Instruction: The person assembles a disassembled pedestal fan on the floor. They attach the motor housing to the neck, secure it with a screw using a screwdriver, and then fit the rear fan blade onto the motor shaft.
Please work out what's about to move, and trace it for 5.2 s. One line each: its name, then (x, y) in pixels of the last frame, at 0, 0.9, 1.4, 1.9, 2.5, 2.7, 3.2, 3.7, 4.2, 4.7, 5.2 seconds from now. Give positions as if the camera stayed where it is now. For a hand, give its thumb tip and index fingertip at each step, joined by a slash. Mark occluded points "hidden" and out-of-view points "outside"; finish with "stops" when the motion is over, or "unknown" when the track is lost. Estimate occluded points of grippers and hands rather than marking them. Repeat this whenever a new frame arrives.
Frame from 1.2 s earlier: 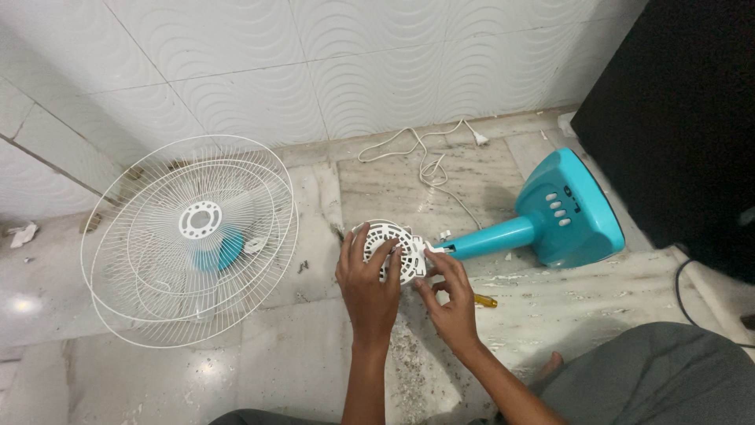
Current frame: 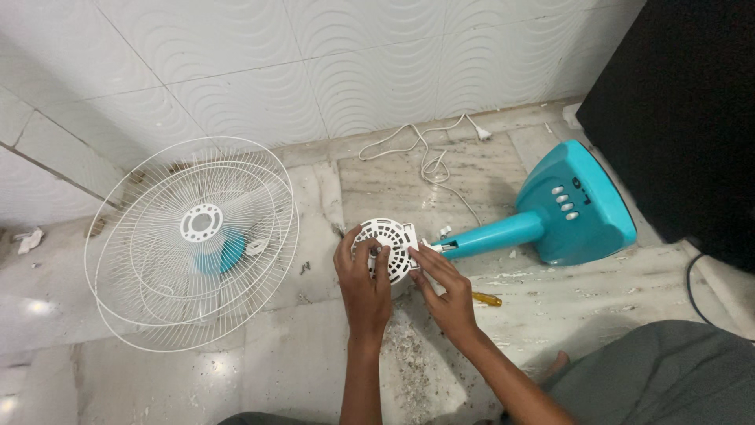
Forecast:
white perforated motor cover: (383, 250) (373, 251) (377, 251) (377, 253) (382, 263) stops
teal fan stand with motor: (537, 226) (533, 224) (528, 228) (524, 229) (541, 226) (540, 228) (535, 227) (532, 229) (531, 226) (535, 231) (525, 236)
left hand: (385, 249)/(380, 246) (376, 249)/(370, 246) (387, 253)/(375, 245) (386, 245)/(342, 224) (388, 257)/(349, 239) (384, 257)/(353, 242) (385, 254)/(356, 239) stops
right hand: (411, 275)/(410, 248) (403, 279)/(396, 251) (413, 279)/(401, 252) (415, 280)/(400, 256) (414, 290)/(407, 265) (412, 293)/(408, 274) (410, 290)/(409, 249) (415, 291)/(415, 236) (412, 286)/(412, 231) (417, 257)/(411, 234) (409, 244)/(404, 238)

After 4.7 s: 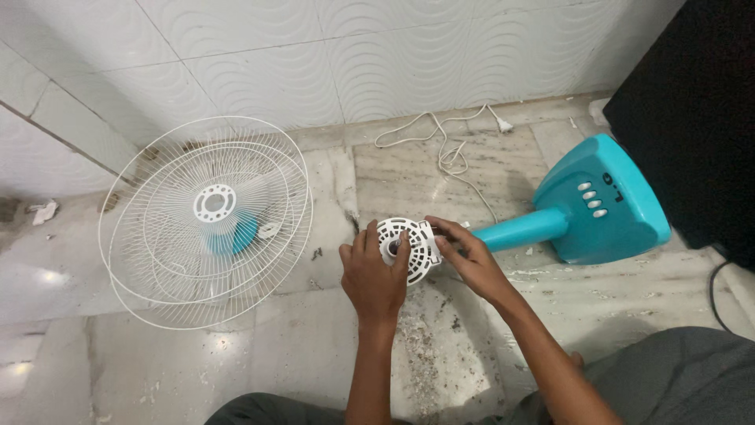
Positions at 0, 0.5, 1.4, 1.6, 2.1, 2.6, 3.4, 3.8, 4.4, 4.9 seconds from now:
teal fan stand with motor: (558, 222) (547, 227) (548, 222) (545, 221) (538, 216) (544, 222) (550, 229) stops
left hand: (407, 237)/(375, 223) (414, 242)/(377, 221) (372, 238)/(375, 227) stops
right hand: (434, 242)/(428, 219) (425, 229)/(420, 223) (402, 220)/(415, 232) (402, 222)/(416, 233) (397, 223)/(418, 233) (400, 223)/(416, 235) (424, 226)/(412, 236) (423, 229)/(413, 235) (426, 227)/(415, 232) (429, 228)/(418, 230)

